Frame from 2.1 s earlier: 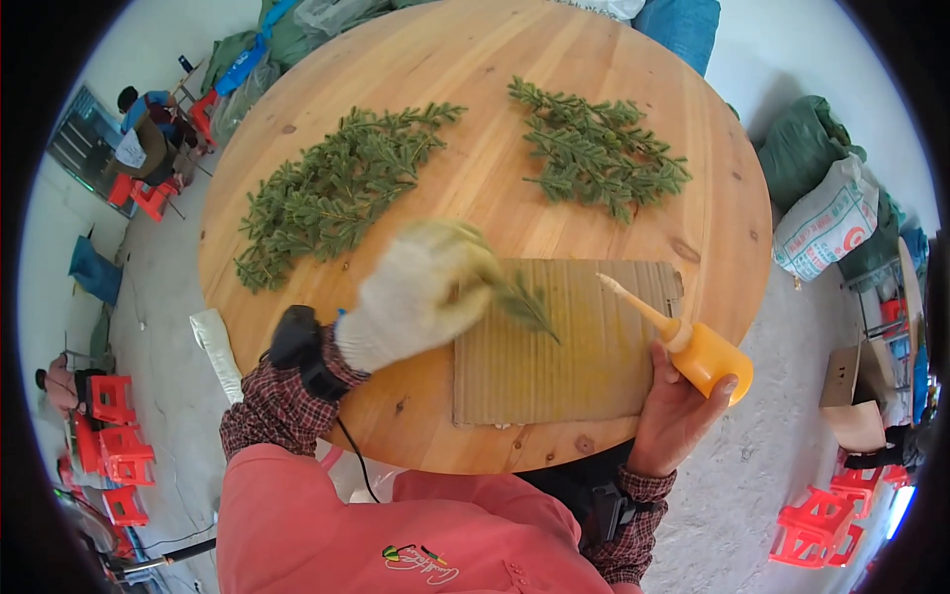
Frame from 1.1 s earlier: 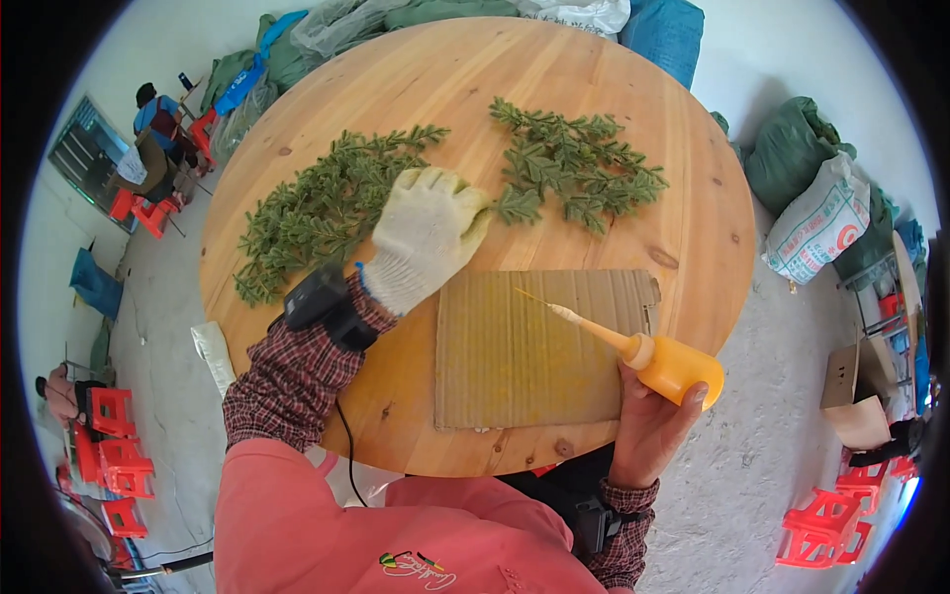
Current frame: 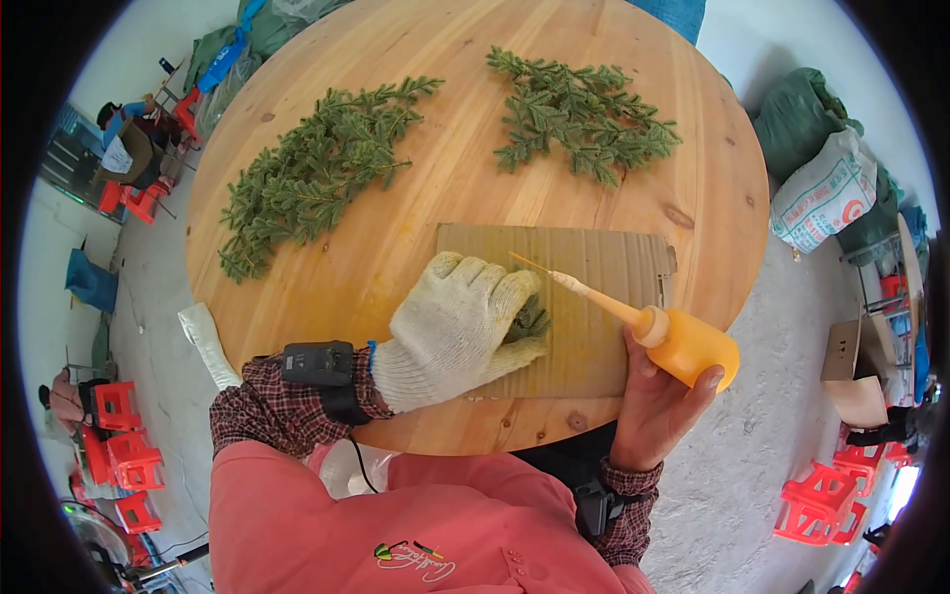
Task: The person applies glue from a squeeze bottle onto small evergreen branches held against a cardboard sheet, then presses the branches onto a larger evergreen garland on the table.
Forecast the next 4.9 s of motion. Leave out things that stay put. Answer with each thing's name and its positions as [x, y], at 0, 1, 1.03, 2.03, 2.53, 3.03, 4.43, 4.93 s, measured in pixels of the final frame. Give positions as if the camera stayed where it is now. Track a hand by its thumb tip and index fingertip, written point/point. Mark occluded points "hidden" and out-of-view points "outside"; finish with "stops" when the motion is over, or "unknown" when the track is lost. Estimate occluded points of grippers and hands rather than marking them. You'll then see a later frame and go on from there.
orange squeeze glue bottle: [686, 346] [645, 473] [645, 474] [601, 466] [601, 463] [605, 486] [601, 488] [610, 512]
left hand: [523, 343]/[529, 289] [507, 339]/[523, 315] [508, 338]/[524, 314] [513, 338]/[527, 309] [508, 337]/[524, 310] stops
right hand: [727, 376]/[702, 329] [607, 509]/[699, 436] [598, 512]/[698, 442] [522, 494]/[653, 451] [522, 491]/[648, 453] [527, 501]/[651, 470] [535, 504]/[657, 472] [532, 538]/[664, 493]

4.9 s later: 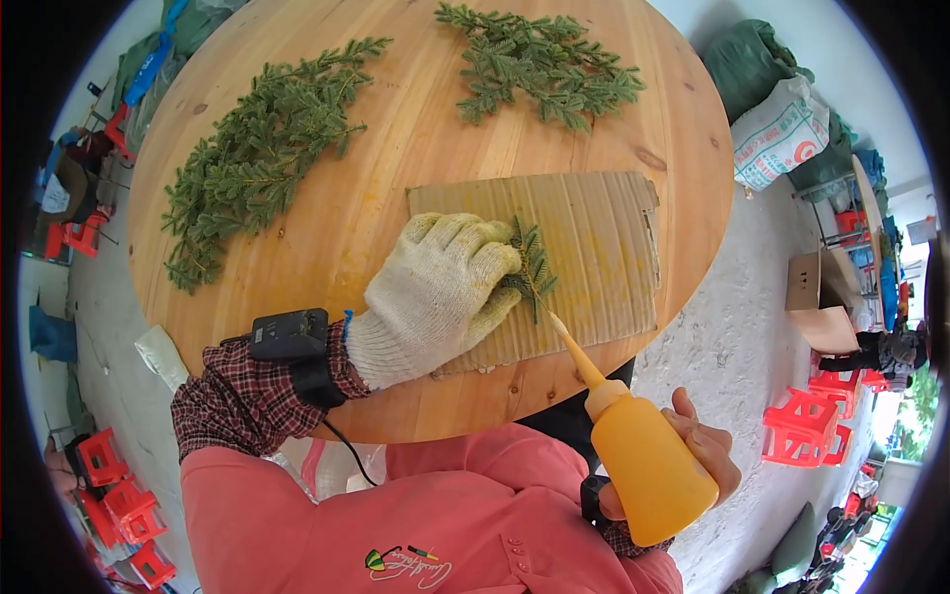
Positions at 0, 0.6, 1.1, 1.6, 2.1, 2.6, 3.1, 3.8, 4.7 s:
orange squeeze glue bottle: [649, 462] [747, 364] [694, 262] [691, 262] [688, 264] [695, 269] [689, 275] [681, 284] [690, 291]
small evergreen sprig: [530, 266] [526, 266] [530, 273] hidden hidden hidden [351, 164] stops
small evergreen sprig: hidden hidden [483, 100] [483, 100] [473, 105] [493, 171] [515, 216] [504, 218] hidden
small evergreen sprig: hidden hidden hidden hidden [480, 74] [475, 138] [485, 165] stops
left hand: [504, 293]/[507, 264] [479, 252]/[508, 200] [481, 258]/[513, 236] [378, 111]/[373, 91] [439, 125]/[424, 112] [423, 174]/[430, 154] [474, 278]/[501, 235] [474, 286]/[496, 236] unknown
right hand: [578, 506]/[694, 432] [774, 399]/[762, 343] [730, 281]/[702, 242] [729, 288]/[703, 246] [721, 286]/[694, 245] [732, 292]/[704, 251] [726, 300]/[699, 257] [695, 312]/[692, 264] [695, 313]/[702, 269]

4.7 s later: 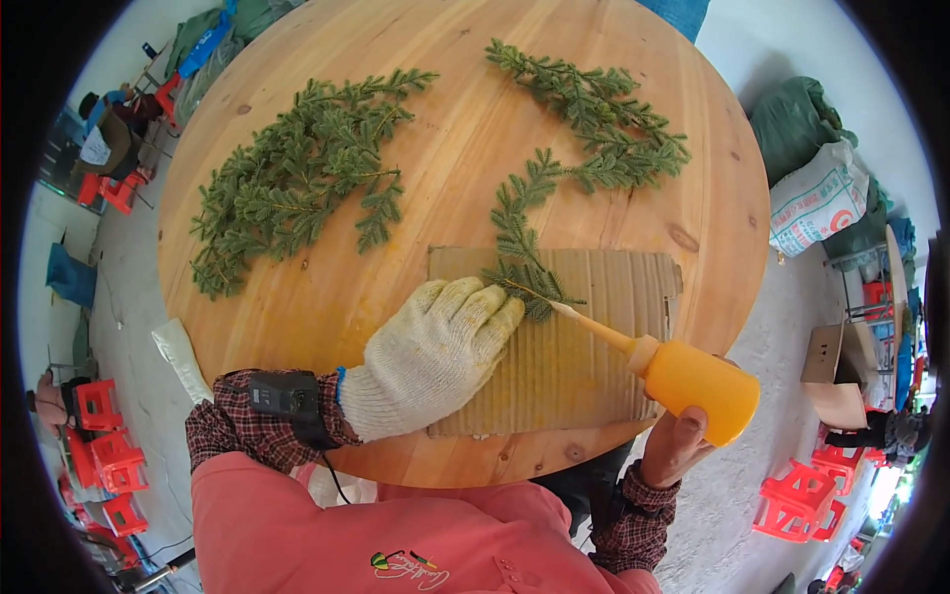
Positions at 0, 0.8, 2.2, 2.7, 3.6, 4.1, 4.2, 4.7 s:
orange squeeze glue bottle: [696, 386] [718, 404] [705, 355] [705, 358] [707, 361] [706, 361] [705, 361] [702, 369]
small evergreen sprig: hidden [530, 288] [378, 200] stops
small evergreen sprig: [514, 232] [514, 232] [524, 239] [514, 255] [500, 342] [479, 345] [481, 348] [499, 353]
small evergreen sprig: [536, 178] [536, 178] [536, 178] [532, 223] [507, 254] stops
right hand: [694, 415]/[714, 361] [715, 429]/[744, 382] [735, 383]/[716, 336] [736, 383]/[717, 338] [737, 390]/[719, 342] [735, 391]/[719, 341] [734, 391]/[719, 341] [722, 402]/[716, 350]

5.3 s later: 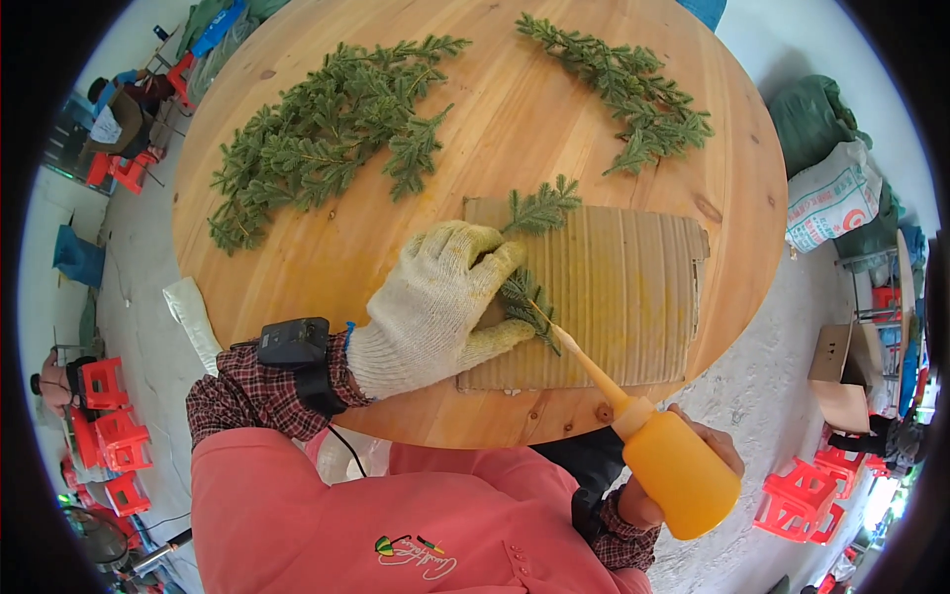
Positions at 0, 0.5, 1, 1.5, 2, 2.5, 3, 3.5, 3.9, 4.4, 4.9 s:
orange squeeze glue bottle: [677, 468] [654, 458] [653, 454] [657, 475] [662, 486] [697, 495] [737, 476] [737, 478] [744, 483] [748, 453] [734, 452]
left hand: [511, 325]/[516, 254] [513, 328]/[512, 249] [515, 331]/[510, 248] [515, 332]/[509, 249] [515, 328]/[508, 249] [506, 323]/[513, 247] [492, 294]/[493, 259] [329, 161]/[318, 150] [309, 191]/[305, 175] [349, 197]/[351, 177] [341, 244]/[348, 211]
right hand: [653, 503]/[708, 427] [590, 485]/[701, 433] [610, 494]/[688, 417] [631, 479]/[690, 441] [639, 509]/[695, 450] [667, 540]/[721, 452] [732, 510]/[736, 448] [744, 514]/[745, 452] [750, 521]/[759, 436] [764, 490]/[753, 418] [753, 483]/[744, 421]

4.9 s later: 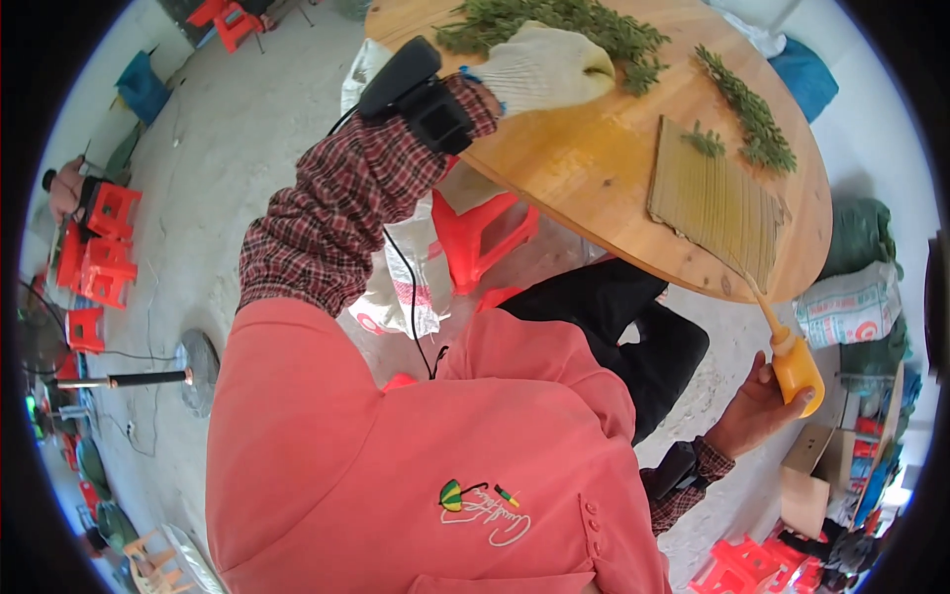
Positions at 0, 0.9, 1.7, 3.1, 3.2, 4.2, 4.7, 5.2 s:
orange squeeze glue bottle: [796, 371] [786, 352] [792, 309] [783, 291] [783, 292] [794, 328] [812, 334] [790, 270]
small evergreen sprig: [704, 143] [704, 143] [704, 143] [692, 192] [692, 192] [696, 189] [713, 180] [662, 81]
left hand: [603, 80]/[603, 72] [694, 125]/[705, 121] [677, 171]/[698, 157] [664, 201]/[692, 182] [664, 201]/[692, 182] [665, 199]/[693, 183] [682, 164]/[714, 150] [655, 81]/[672, 78]
right hand: [813, 393]/[802, 351] [801, 378]/[791, 342] [809, 330]/[794, 301] [767, 282]/[792, 296] [768, 283]/[792, 296] [791, 338]/[797, 321] [826, 356]/[814, 329] [808, 293]/[796, 264]

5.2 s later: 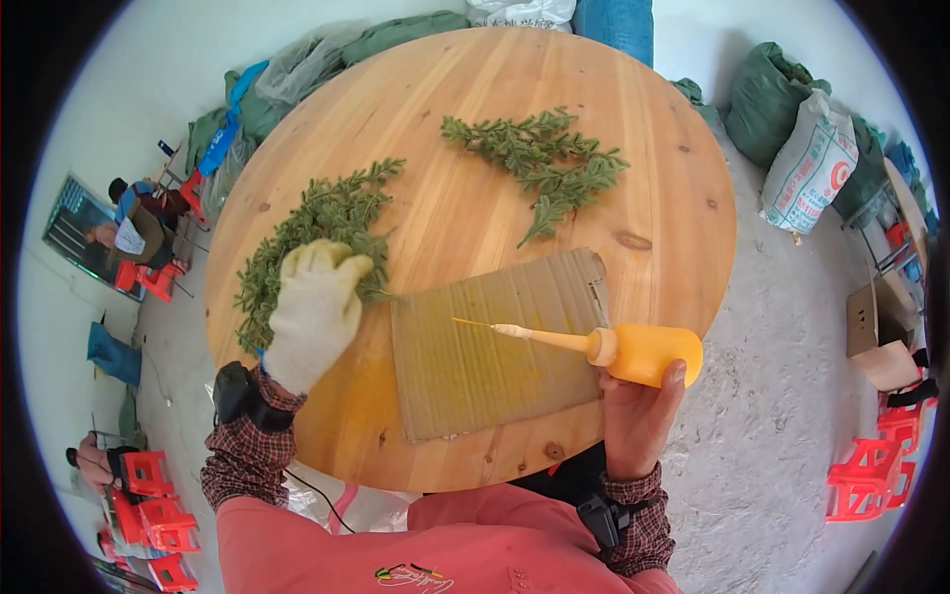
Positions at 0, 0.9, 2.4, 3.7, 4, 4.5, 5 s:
orange squeeze glue bottle: [647, 353] [667, 353] [654, 384] [585, 455] [585, 464] [577, 476] [573, 486]
small evergreen sprig: [545, 217] [468, 348] [482, 347] [489, 345] stops
left hand: [369, 291]/[378, 272] [447, 343]/[443, 333] [458, 377]/[472, 356] [465, 377]/[476, 351] [467, 376]/[475, 350] [469, 377]/[472, 344] [469, 376]/[472, 343]
right hand: [687, 365]/[658, 333] [705, 372]/[679, 332] [667, 418]/[661, 364] [521, 497]/[635, 424] [522, 500]/[636, 435] [504, 519]/[630, 445] [505, 525]/[626, 458]

